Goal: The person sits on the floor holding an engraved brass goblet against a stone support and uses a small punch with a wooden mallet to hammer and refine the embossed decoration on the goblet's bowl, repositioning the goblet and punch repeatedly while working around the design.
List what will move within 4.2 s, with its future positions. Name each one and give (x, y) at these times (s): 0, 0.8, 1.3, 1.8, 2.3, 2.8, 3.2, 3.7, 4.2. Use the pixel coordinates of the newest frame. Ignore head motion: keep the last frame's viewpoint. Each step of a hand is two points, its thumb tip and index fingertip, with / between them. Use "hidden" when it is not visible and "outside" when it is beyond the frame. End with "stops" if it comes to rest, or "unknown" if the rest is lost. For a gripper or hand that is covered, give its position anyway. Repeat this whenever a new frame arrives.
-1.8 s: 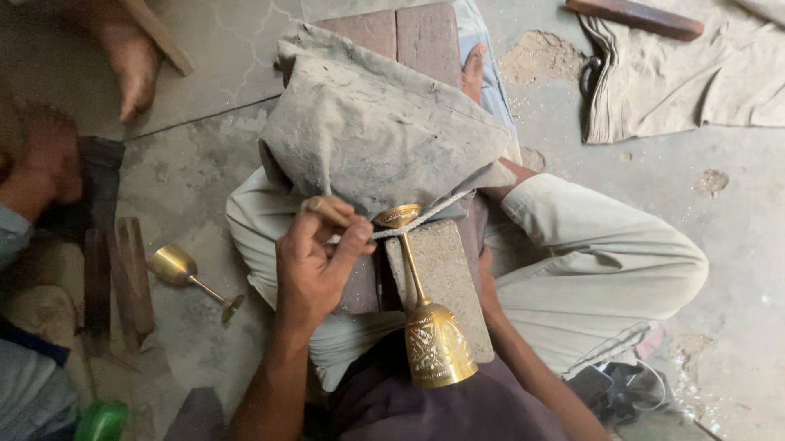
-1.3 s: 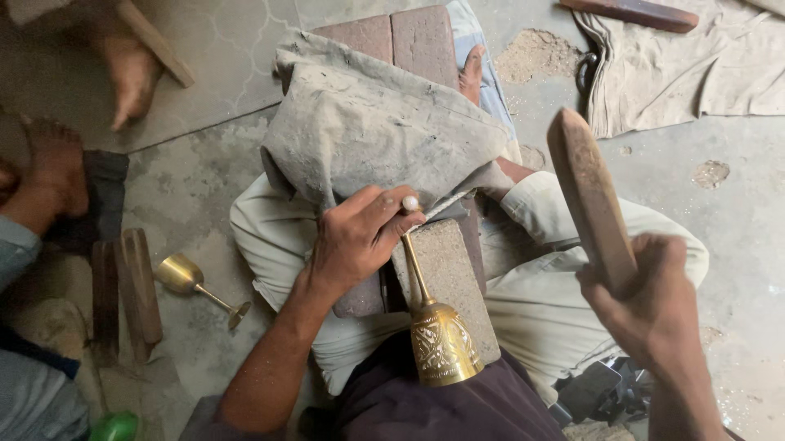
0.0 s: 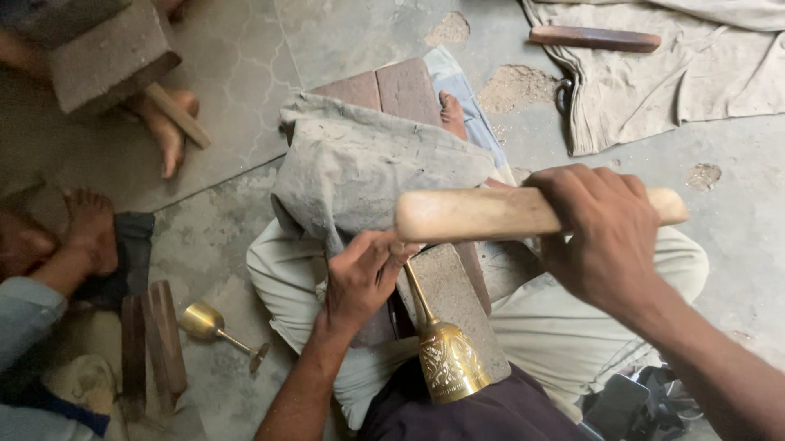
small metal punch: (400, 249) hidden hidden (415, 243) (420, 242) (424, 240) (428, 239) (370, 238) (380, 248)
light wooden mallet stick: (540, 212) (557, 221) (582, 218) (567, 211) (583, 235) (595, 230) (572, 214) (516, 365) (522, 339)
left hand: (408, 249)/(404, 238) (409, 253)/(398, 243) (411, 252)/(401, 238) (424, 249)/(414, 228) (426, 250)/(433, 228) (429, 253)/(432, 227) (434, 251)/(426, 230) (391, 248)/(375, 250) (399, 256)/(383, 246)
right hand: (541, 222)/(536, 183) (528, 217)/(528, 189) (539, 208)/(541, 190) (582, 213)/(573, 180) (581, 226)/(570, 208) (581, 215)/(573, 205) (588, 228)/(586, 196) (541, 385)/(524, 331) (511, 404)/(501, 336)

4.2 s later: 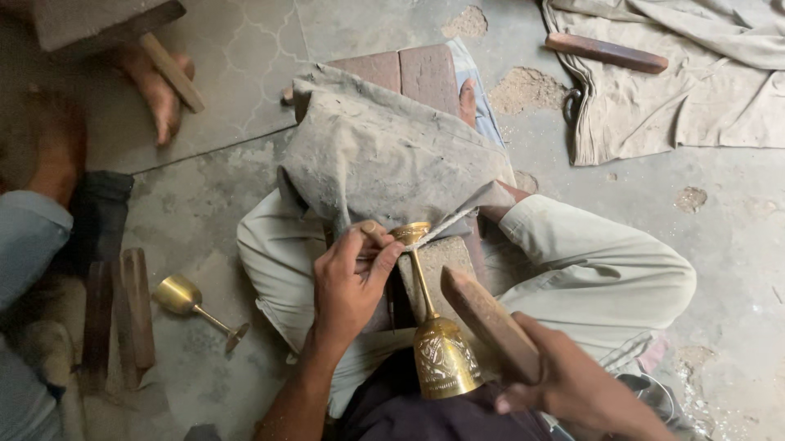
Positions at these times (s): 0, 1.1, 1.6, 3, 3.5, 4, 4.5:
small metal punch: (379, 236) (399, 241) hidden hidden hidden hidden hidden
light wooden mallet stick: (509, 341) (567, 231) (584, 221) (558, 260) (572, 244) (580, 237) (573, 249)
left hand: (398, 246)/(383, 235) (419, 241)/(402, 223) (430, 244)/(421, 223) (429, 256)/(421, 237) (425, 251)/(416, 229) (430, 251)/(418, 229) (427, 245)/(416, 225)
right hand: (493, 403)/(488, 335) (574, 257)/(576, 193) (593, 216)/(562, 178) (577, 248)/(543, 208) (580, 230)/(548, 196) (582, 222)/(561, 187) (607, 258)/(570, 199)

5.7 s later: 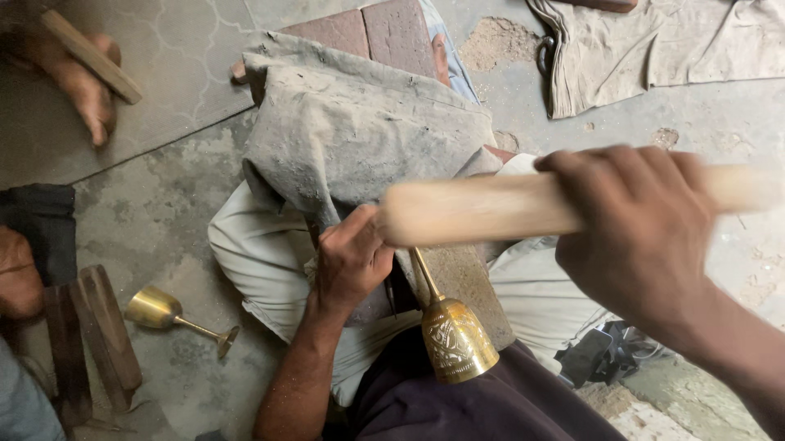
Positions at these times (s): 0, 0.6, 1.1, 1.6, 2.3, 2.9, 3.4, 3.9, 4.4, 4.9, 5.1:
engraved brass goblet: (449, 318) (449, 318) (426, 327) (439, 320) stops
small metal punch: hidden hidden (369, 234) (367, 215) (371, 216) (389, 212) (403, 209) hidden hidden hidden hidden
light wooden mallet stick: (577, 202) (577, 216) (482, 340) (521, 243) (562, 213) (557, 205) (572, 176) (572, 185) (559, 212) (555, 211) (556, 205)
left hand: (406, 226)/(400, 208) (398, 222)/(391, 206) (388, 245)/(373, 236) (392, 216)/(368, 199) (396, 218)/(385, 202) (402, 226)/(399, 210) (420, 224)/(407, 200) (416, 220)/(407, 202) (413, 227)/(401, 218) (416, 234)/(402, 214) (405, 236)/(392, 214)
right hand: (550, 192)/(557, 163) (569, 209)/(557, 184) (478, 365)/(478, 308) (506, 307)/(523, 238) (575, 226)/(569, 179) (568, 180)/(539, 157) (577, 168)/(553, 146) (599, 182)/(567, 145) (549, 192)/(541, 174) (552, 194)/(544, 172) (564, 188)/(554, 171)

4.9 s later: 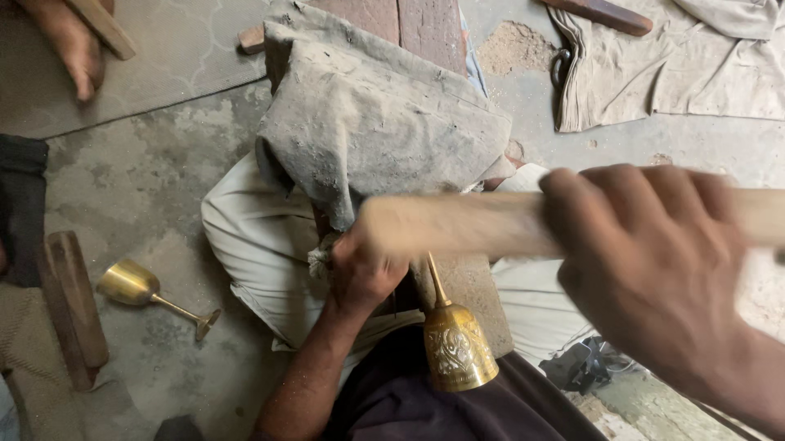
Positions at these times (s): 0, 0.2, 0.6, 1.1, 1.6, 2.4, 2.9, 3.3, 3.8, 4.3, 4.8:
engraved brass goblet: (451, 326) (451, 326) (451, 326) (451, 326) (451, 326) (428, 313) (451, 321) stops
small metal punch: hidden hidden hidden hidden hidden (374, 237) (340, 227) (372, 219) (406, 216) (391, 221) hidden
light wooden mallet stick: (570, 224) (572, 219) (576, 217) (583, 221) (564, 233) (454, 367) (471, 304) (547, 221) (574, 233) (585, 207) (582, 210)
left hand: (416, 231)/(405, 209) (406, 232)/(396, 209) (419, 231)/(408, 207) (423, 231)/(423, 216) (397, 233)/(394, 215) (386, 250)/(379, 226) (364, 232)/(353, 217) (395, 212)/(378, 198) (404, 219)/(402, 201) (403, 219)/(398, 198) (413, 221)/(411, 203)
right hand: (568, 207)/(564, 184) (581, 202)/(575, 185) (590, 215)/(566, 172) (606, 208)/(595, 189) (566, 231)/(569, 178) (460, 364)/(453, 341) (477, 358)/(469, 306) (541, 270)/(566, 201) (563, 225)/(563, 196) (554, 233)/(587, 175) (591, 194)/(579, 182)

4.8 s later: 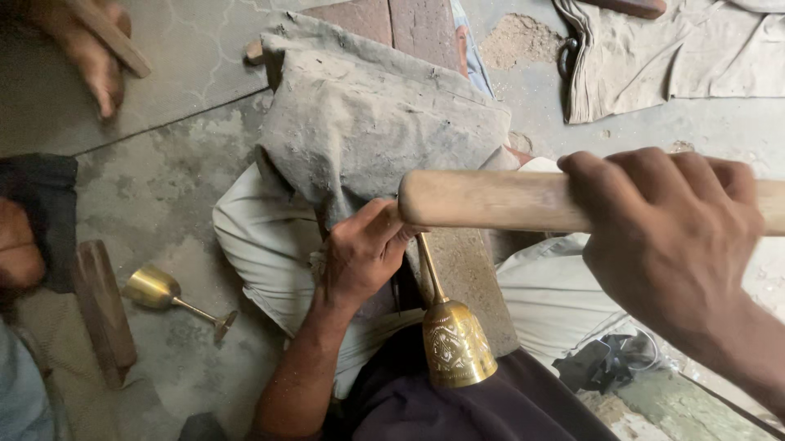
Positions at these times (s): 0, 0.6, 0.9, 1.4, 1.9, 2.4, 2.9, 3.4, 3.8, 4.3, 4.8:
engraved brass goblet: (450, 322) (450, 322) (450, 322) (450, 322) (450, 322) (450, 322) (450, 322) (450, 322) (450, 322) (460, 310) (446, 320)
small metal punch: hidden hidden hidden hidden hidden (424, 223) (424, 225) (420, 225) (342, 224) (380, 222) (398, 222)
light wooden mallet stick: (589, 203) (590, 209) (583, 223) (592, 225) (596, 221) (608, 205) (607, 220) (611, 220) (547, 334) (524, 303) (560, 224)
left hand: (419, 221)/(416, 203) (421, 223)/(410, 201) (415, 233)/(411, 208) (422, 229)/(417, 207) (429, 220)/(420, 207) (431, 219)/(428, 199) (421, 222)/(433, 202) (419, 224)/(428, 205) (380, 215)/(364, 209) (394, 233)/(385, 223) (417, 216)/(403, 203)
right hand: (598, 187)/(584, 175) (619, 199)/(606, 173) (599, 209)/(579, 174) (608, 207)/(595, 181) (622, 204)/(608, 190) (617, 202)/(617, 161) (617, 207)/(610, 171) (615, 212)/(607, 173) (574, 346)/(542, 288) (498, 356)/(497, 306) (561, 271)/(585, 207)

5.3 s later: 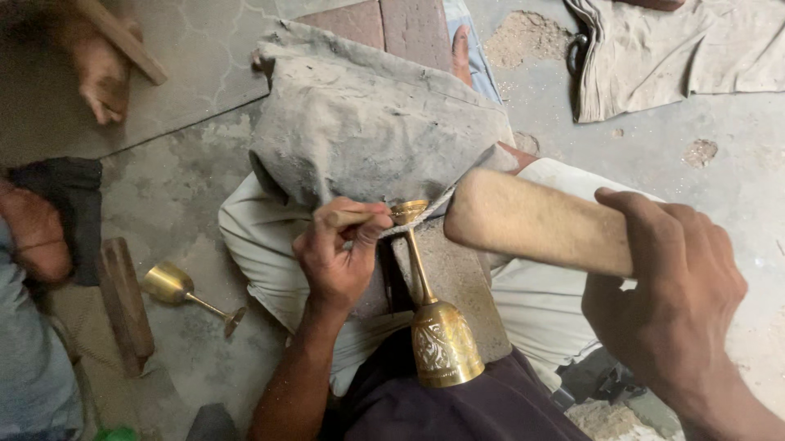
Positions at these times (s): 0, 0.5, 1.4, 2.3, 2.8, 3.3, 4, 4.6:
small metal punch: (353, 218) hidden hidden hidden hidden hidden (416, 240) (418, 232)
light wooden mallet stick: (589, 236) (563, 242) (587, 214) (574, 222) (568, 233) (581, 224) (599, 228) (592, 229)
left hand: (385, 218)/(367, 204) (399, 227)/(390, 211) (408, 231)/(413, 213) (391, 229)/(397, 211) (411, 244)/(398, 216) (402, 232)/(401, 213) (406, 234)/(416, 218) (416, 227)/(411, 213)
right hand: (616, 243)/(611, 200) (584, 232)/(558, 193) (600, 198)/(584, 178) (583, 202)/(592, 172) (595, 211)/(585, 171) (601, 197)/(586, 169) (590, 193)/(598, 176) (609, 226)/(601, 202)

